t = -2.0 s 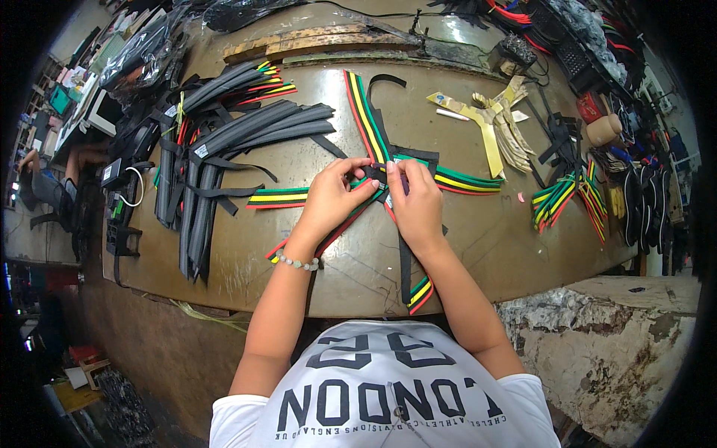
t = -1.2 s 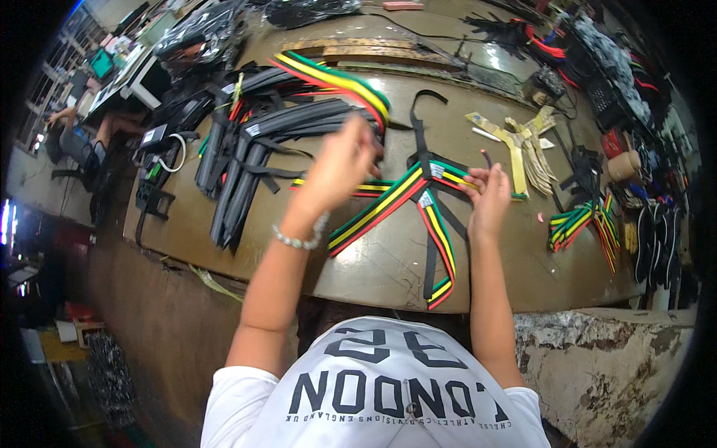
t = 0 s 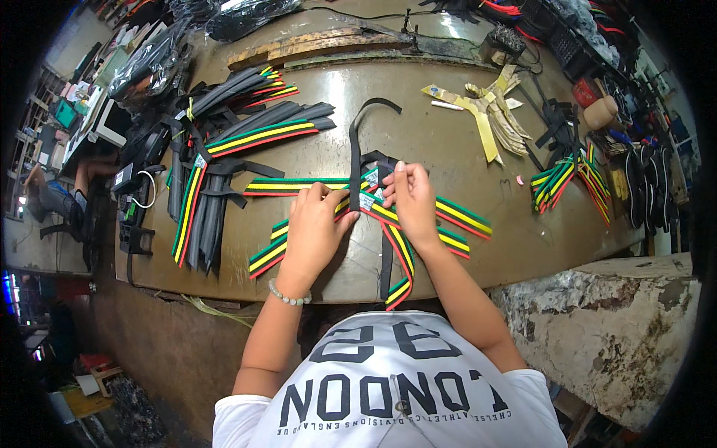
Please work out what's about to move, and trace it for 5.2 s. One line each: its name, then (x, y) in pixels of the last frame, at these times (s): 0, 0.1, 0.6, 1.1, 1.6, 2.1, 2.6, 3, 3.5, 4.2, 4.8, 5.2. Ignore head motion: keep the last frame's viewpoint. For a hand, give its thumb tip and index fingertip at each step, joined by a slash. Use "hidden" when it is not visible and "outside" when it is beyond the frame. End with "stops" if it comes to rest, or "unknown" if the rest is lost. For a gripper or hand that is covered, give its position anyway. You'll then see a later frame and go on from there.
green, yellow and red striped V-shaped sandal strap: (358, 199) (359, 199) (361, 199) (361, 199) (361, 198) (361, 196) (361, 197) (346, 148) (368, 171) (369, 181) (370, 179) (373, 177)
small purple thread snips: (387, 167) (385, 167) (378, 190) (378, 189) (375, 186) (375, 187) (454, 155) (464, 140) (380, 163) (376, 177) (404, 155) (397, 166)
left hand: (352, 211)/(343, 190) (356, 203)/(347, 186) (351, 181)/(345, 185) (349, 184)/(345, 187) (346, 178)/(344, 182) (332, 170)/(336, 175) (356, 215)/(354, 194) (348, 174)/(350, 161) (361, 172)/(356, 177) (356, 177)/(354, 184) (353, 171)/(349, 185) (361, 184)/(349, 183)
right hand: (401, 161)/(395, 173) (398, 164)/(393, 175) (385, 176)/(387, 189) (380, 178)/(388, 190) (376, 178)/(387, 188) (373, 176)/(383, 185) (459, 155)/(462, 162) (466, 146)/(459, 150) (384, 165)/(385, 170) (377, 178)/(385, 183) (411, 154)/(401, 159) (409, 163)/(409, 170)

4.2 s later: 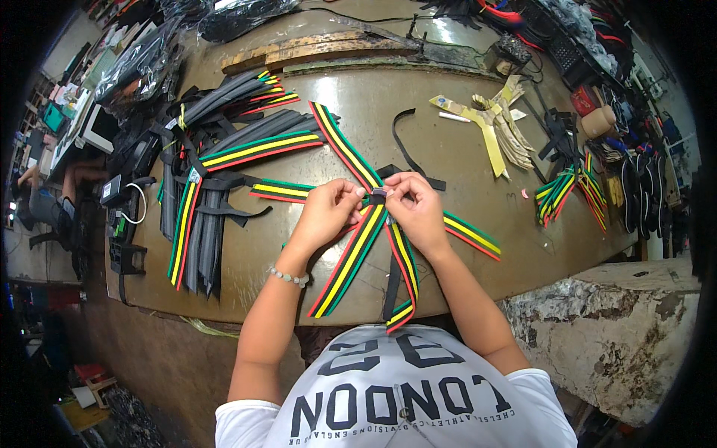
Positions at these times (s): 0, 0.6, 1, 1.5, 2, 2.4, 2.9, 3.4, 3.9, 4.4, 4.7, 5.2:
green, yellow and red striped V-shaped sandal strap: (376, 197) (378, 195) (380, 192) (386, 192) (386, 193) (380, 197) (371, 179) (389, 198) stops
small purple thread snips: (384, 193) (413, 169) (405, 181) (404, 188) (402, 189) (403, 190) (492, 162) (415, 181) (413, 190) (411, 182) (416, 173) (404, 202)
left hand: (363, 192)/(360, 198) (360, 187)/(355, 200) (368, 199)/(355, 198) (382, 199)/(378, 197) (379, 195)/(373, 195) (358, 203)/(344, 218) (358, 201)/(366, 185) (385, 214)/(385, 209) (374, 212)/(375, 198) (383, 205)/(379, 200) (398, 211)/(395, 205) (381, 203)/(375, 202)
right hand: (385, 194)/(394, 199) (421, 168)/(410, 174) (418, 178)/(417, 185) (414, 184)/(416, 194) (406, 194)/(411, 200) (407, 192)/(413, 199) (499, 161)/(490, 164) (423, 179)/(416, 188) (414, 186)/(413, 194) (420, 179)/(417, 187) (426, 174)/(422, 184) (409, 202)/(415, 205)

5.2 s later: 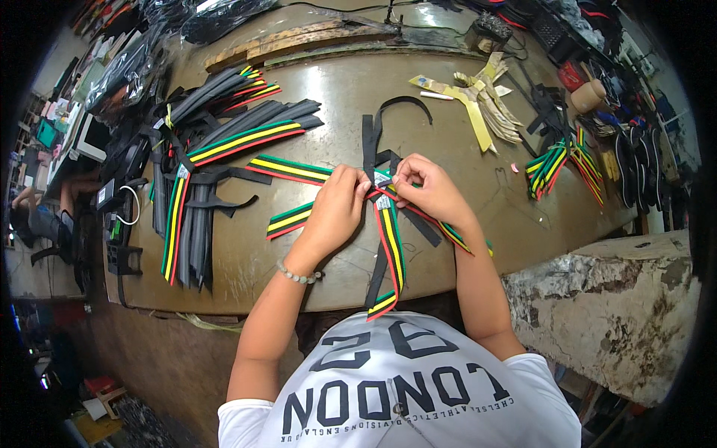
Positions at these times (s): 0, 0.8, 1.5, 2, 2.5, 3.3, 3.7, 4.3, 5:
green, yellow and red striped V-shaped sandal strap: (374, 178) (374, 177) (372, 179) (375, 173) (308, 71) (180, 162) stops
small purple thread snips: (390, 183) (378, 163) (386, 156) (402, 153) (442, 134) (425, 152) (429, 159) (408, 171) (427, 153)
left hand: (366, 184)/(360, 184) (355, 171)/(350, 166) (336, 192)/(330, 190) (387, 222)/(383, 190) (298, 96)/(279, 78) (398, 169)/(392, 162) (396, 157)/(390, 153) (388, 162)/(380, 164) (394, 203)/(391, 184)
right hand: (394, 182)/(401, 185) (385, 164)/(391, 171) (393, 154)/(395, 165) (412, 146)/(406, 158) (452, 136)/(446, 144) (434, 156)/(425, 167) (433, 163)/(428, 169) (410, 172)/(416, 181) (442, 160)/(437, 170)

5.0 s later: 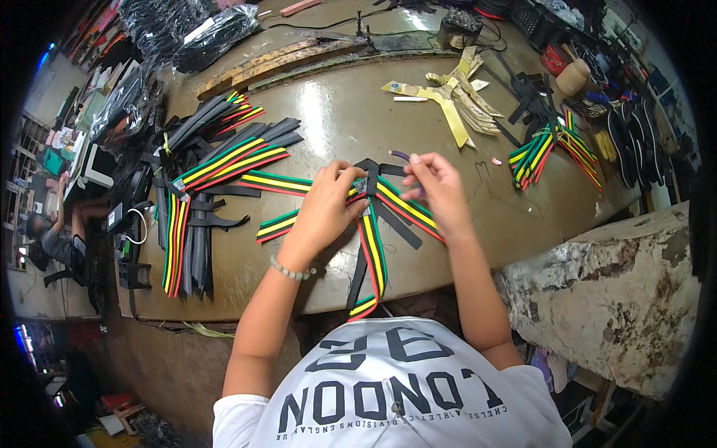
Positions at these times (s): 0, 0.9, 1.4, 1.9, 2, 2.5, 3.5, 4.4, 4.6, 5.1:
green, yellow and red striped V-shaped sandal strap: (367, 183) (373, 182) (374, 182) (368, 169) (351, 168) (365, 172) (362, 178) (188, 155) (167, 193) (169, 190)
green, yellow and red striped V-shaped sandal strap: (366, 208) (366, 208) (366, 208) (366, 208) (366, 208) (366, 208) (366, 208) (366, 208) (366, 208) (355, 173)
small purple thread snips: (401, 156) (393, 193) (390, 195) (460, 144) (467, 144) (386, 148) (381, 159) (422, 144) (392, 151) (399, 147)
left hand: (373, 207)/(369, 189) (374, 203)/(373, 194) (374, 201)/(372, 192) (357, 177)/(354, 169) (348, 173)/(343, 172) (359, 177)/(361, 162) (318, 142)/(325, 155) (210, 171)/(211, 163) (164, 199)/(156, 193) (345, 190)/(333, 176)
right hand: (415, 161)/(413, 171) (400, 192)/(406, 196) (396, 197)/(403, 198) (466, 143)/(457, 149) (467, 139)/(457, 145) (394, 147)/(392, 156) (386, 161)/(389, 167) (428, 151)/(420, 152) (403, 157)/(397, 163) (405, 153)/(400, 161)

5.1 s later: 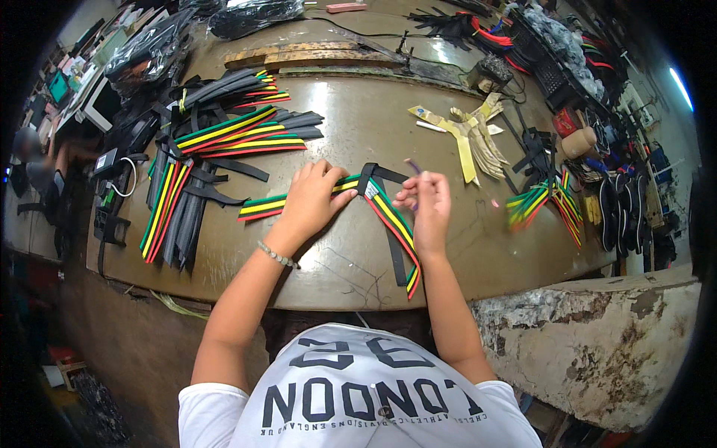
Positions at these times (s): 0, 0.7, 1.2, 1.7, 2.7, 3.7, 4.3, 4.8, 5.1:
green, yellow and red striped V-shaped sandal strap: (365, 183) (353, 176) (354, 175) (348, 175) (347, 164) (343, 183) (347, 184) (328, 159) (337, 184)
small purple thread snips: (414, 169) (380, 156) (380, 160) (367, 175) (448, 144) (355, 181) (357, 170) (427, 151) (441, 157)
left hand: (351, 196)/(343, 180) (351, 175)/(351, 165) (353, 164)/(347, 161) (339, 164)/(335, 166) (340, 179)/(339, 173) (331, 174)/(326, 182) (320, 167)/(314, 176) (318, 176)/(320, 164) (327, 198)/(326, 173)
right hand: (419, 176)/(411, 181) (388, 157)/(381, 166) (385, 162)/(381, 172) (361, 170)/(367, 179) (449, 148)/(438, 151) (352, 180)/(357, 185) (361, 168)/(363, 178) (433, 154)/(421, 160) (446, 154)/(432, 160)

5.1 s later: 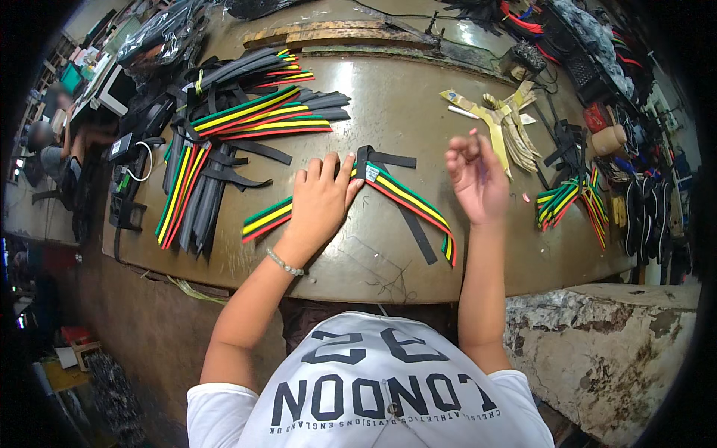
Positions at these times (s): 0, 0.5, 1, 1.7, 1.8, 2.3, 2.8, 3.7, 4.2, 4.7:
green, yellow and red striped V-shaped sandal strap: (364, 169) (363, 169) (365, 173) (189, 133) (198, 127) (283, 129) (330, 143) hidden hidden hidden
small purple thread snips: (475, 146) (379, 176) (428, 136) (442, 138) (435, 140) (465, 134) (367, 140) (453, 107) (397, 28) (395, 29)
stack of gray-backed striped sandal straps: (211, 143) (211, 143) (211, 143) (211, 143) (212, 140) (287, 150) (334, 162) (233, 144) stops
left hand: (353, 183)/(353, 157) (345, 180)/(349, 160) (356, 192)/(352, 166) (223, 152)/(183, 129) (234, 160)/(190, 134) (300, 166)/(270, 128) (335, 185)/(309, 137) (244, 169)/(216, 159) stops
right hand: (480, 143)/(466, 149) (381, 180)/(387, 184) (440, 143)/(431, 147) (456, 142)/(448, 150) (449, 142)/(441, 152) (476, 141)/(465, 148) (367, 146)/(368, 144) (457, 103)/(450, 106) (407, 26)/(412, 22) (387, 43)/(393, 48)

